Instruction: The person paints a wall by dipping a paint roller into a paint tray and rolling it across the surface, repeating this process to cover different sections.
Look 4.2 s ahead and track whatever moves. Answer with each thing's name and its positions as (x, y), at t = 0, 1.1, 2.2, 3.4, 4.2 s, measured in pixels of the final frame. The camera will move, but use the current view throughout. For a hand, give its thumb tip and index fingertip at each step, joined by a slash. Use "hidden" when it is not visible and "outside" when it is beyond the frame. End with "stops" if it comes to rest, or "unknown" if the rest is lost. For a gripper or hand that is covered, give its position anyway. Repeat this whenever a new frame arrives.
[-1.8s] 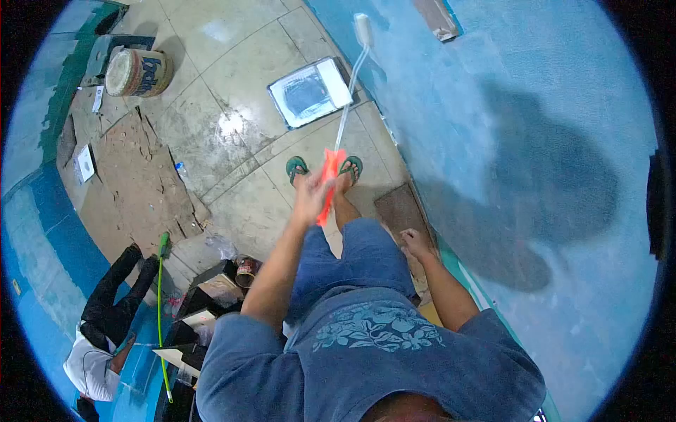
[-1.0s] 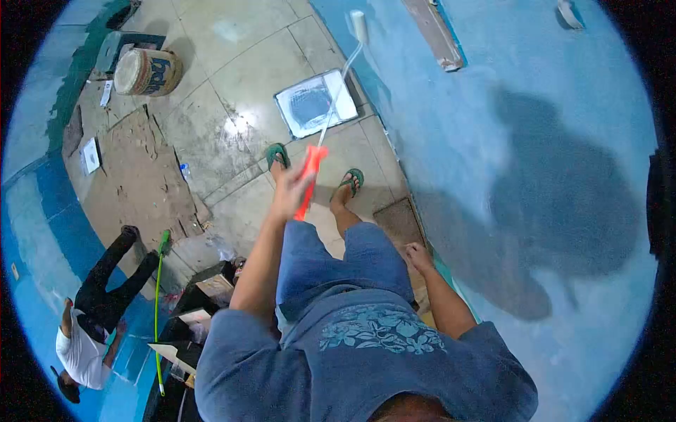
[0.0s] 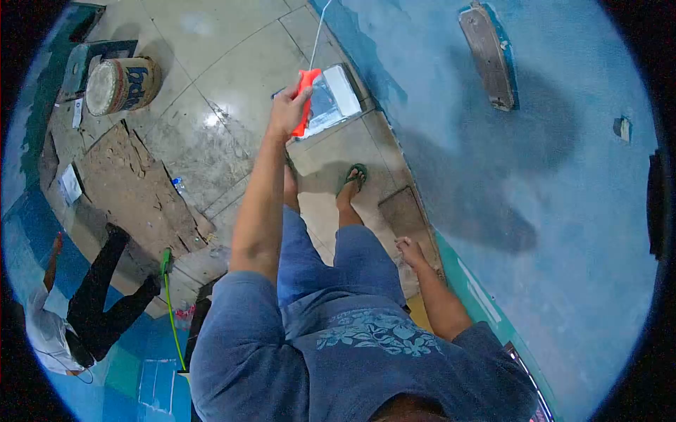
paint roller with orange handle: (313, 58) (347, 128) (355, 113) (352, 108) (366, 135)
left hand: (310, 91)/(308, 79) (318, 212)/(318, 193) (338, 161)/(341, 157) (329, 138)/(332, 140) (336, 170)/(343, 170)

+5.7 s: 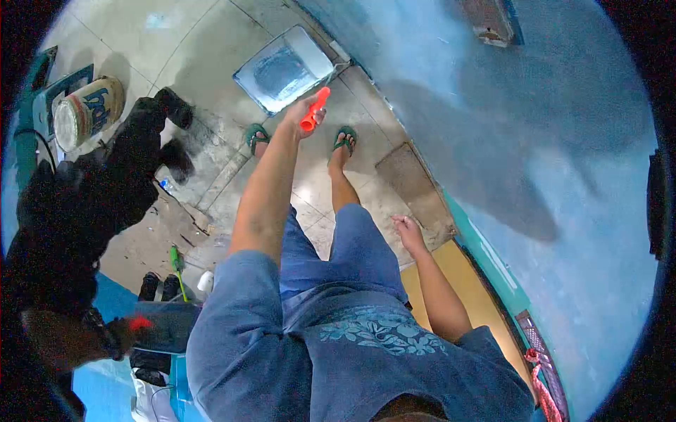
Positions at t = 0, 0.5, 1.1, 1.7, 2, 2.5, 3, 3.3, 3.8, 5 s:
paint roller with orange handle: (328, 82) (346, 156) (368, 205) (357, 179) (404, 323) (390, 303) (437, 340) (388, 174) (386, 198) (390, 213)
left hand: (318, 96)/(324, 101) (304, 229)/(313, 207) (321, 277)/(331, 248) (314, 226)/(325, 221) (328, 378)/(338, 349) (303, 391)/(309, 378) (335, 398)/(368, 386) (334, 213)/(341, 190) (308, 278)/(314, 254) (327, 268)/(335, 245)
right hand: (396, 221)/(393, 218) (396, 225)/(393, 222) (407, 222)/(404, 219) (434, 219)/(431, 216) (436, 218)/(432, 214) (415, 224)/(412, 221) (358, 260)/(356, 257) (336, 283)/(335, 279) (355, 273)/(351, 270) (323, 287)/(321, 284)

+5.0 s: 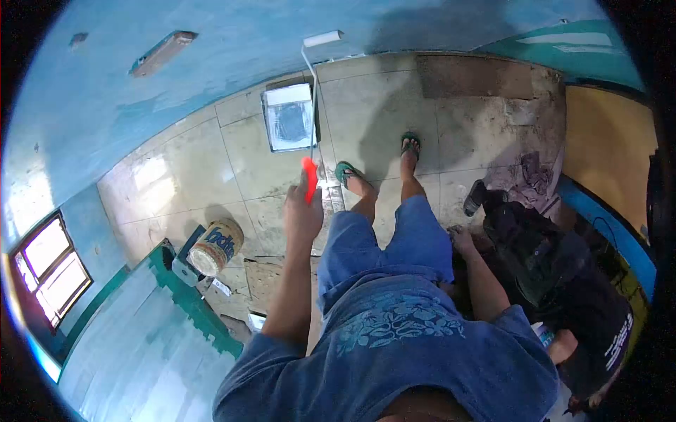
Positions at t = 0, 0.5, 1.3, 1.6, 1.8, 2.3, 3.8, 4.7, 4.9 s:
paint roller with orange handle: (314, 114) (350, 88) (357, 93) (369, 84) (380, 87) (382, 82) (299, 180) (284, 111) (257, 129)
left hand: (318, 191)/(306, 170) (357, 128)/(350, 118) (362, 176)/(354, 153) (376, 127)/(369, 115) (389, 159)/(379, 140) (386, 131)/(379, 118) (322, 333)/(296, 306) (300, 150)/(296, 145) (276, 186)/(270, 175)
right hand: (451, 231)/(450, 229) (480, 218)/(477, 218) (475, 195)/(473, 198) (488, 205)/(486, 205) (485, 204)/(483, 205) (484, 201)/(482, 203) (475, 171)/(474, 173) (448, 203)/(447, 203) (433, 201)/(431, 200)

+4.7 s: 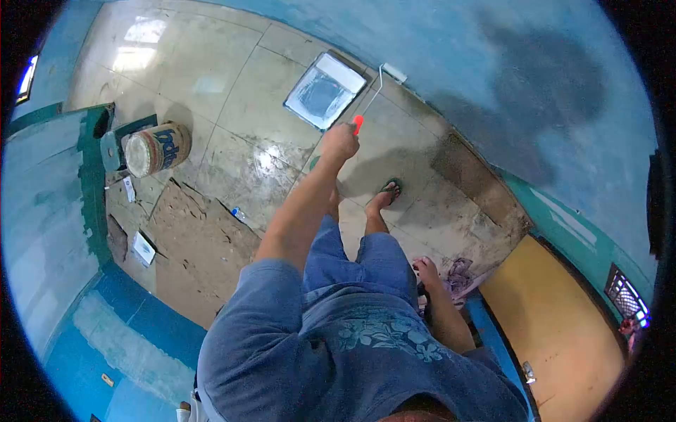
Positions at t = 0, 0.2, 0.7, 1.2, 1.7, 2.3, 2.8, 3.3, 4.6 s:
paint roller with orange handle: (373, 98) (359, 95) (280, 65) (339, 61) (324, 30) (370, 73) (283, 23) (283, 46) (236, 23)
left hand: (355, 139)/(353, 131) (327, 155)/(326, 140) (210, 173)/(207, 138) (306, 112)/(298, 101) (192, 195)/(188, 136) (329, 135)/(320, 120) (232, 89)/(230, 70) (261, 87)/(259, 80) (165, 118)/(168, 94)
right hand: (416, 260)/(414, 260) (411, 253)/(408, 251) (408, 233)/(405, 232) (418, 218)/(414, 217) (418, 203)/(415, 204) (413, 206)/(411, 207) (408, 210)/(405, 210) (372, 219)/(370, 219) (371, 200)/(368, 200)

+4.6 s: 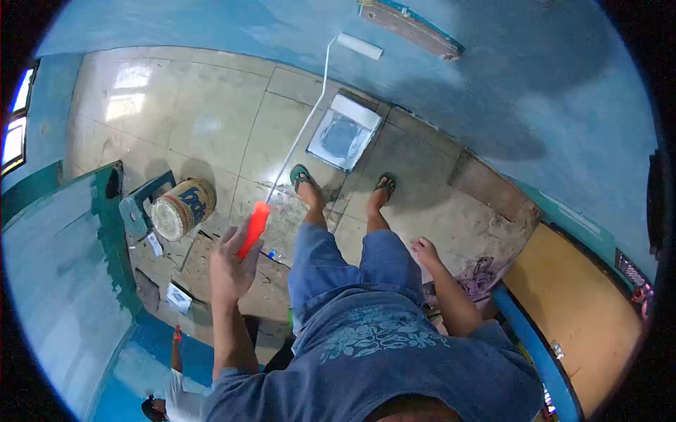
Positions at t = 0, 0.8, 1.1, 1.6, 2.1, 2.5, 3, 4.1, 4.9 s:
paint roller with orange handle: (301, 132) (310, 141) (341, 143) (342, 155) (370, 130) (353, 123) (294, 116) (302, 105) (249, 107)
left hand: (259, 245)/(252, 219) (263, 273)/(255, 245) (304, 229)/(300, 206) (288, 304)/(281, 272) (350, 183)/(344, 171) (332, 167)/(325, 162) (245, 211)/(236, 184) (291, 146)/(288, 139) (204, 207)/(199, 182)
right hand: (415, 244)/(411, 243) (414, 239)/(411, 237) (411, 239)/(408, 238) (417, 242)/(415, 243) (424, 252)/(422, 254) (429, 255)/(426, 255) (414, 239)/(411, 238) (408, 239)/(405, 236) (405, 236)/(401, 234)

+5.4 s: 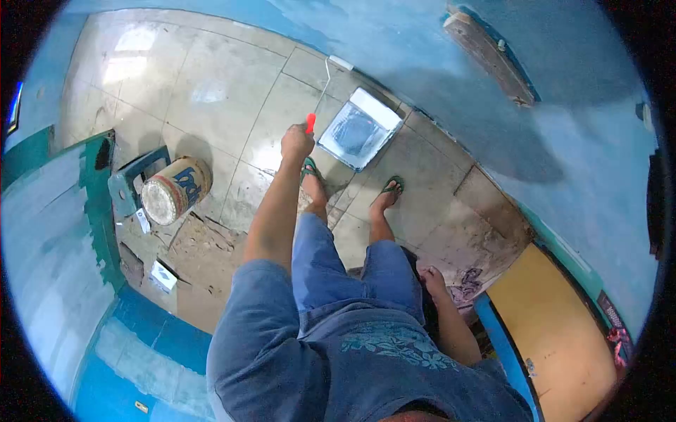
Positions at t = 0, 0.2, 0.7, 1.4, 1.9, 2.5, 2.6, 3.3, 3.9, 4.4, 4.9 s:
paint roller with orange handle: (323, 92) (310, 95) (299, 82) (210, 96) (271, 82) (343, 258) (363, 263) (346, 285) (424, 232) (304, 83) (346, 133)
left hand: (310, 135)/(307, 130) (283, 154)/(277, 140) (282, 121)/(279, 114) (153, 260)/(138, 223) (212, 182)/(206, 153) (335, 312)/(332, 308) (349, 307)/(347, 305) (349, 325)/(346, 318) (414, 291)/(407, 273) (323, 125)/(326, 121) (361, 243)/(348, 221)
right hand: (422, 272)/(420, 271) (420, 266)/(418, 265) (416, 259)/(412, 257) (415, 250)/(411, 247) (423, 257)/(419, 253) (445, 247)/(444, 242) (446, 242)/(445, 239) (473, 309)/(466, 308) (476, 267)/(480, 264) (501, 236)/(496, 236) (488, 228)/(484, 229)

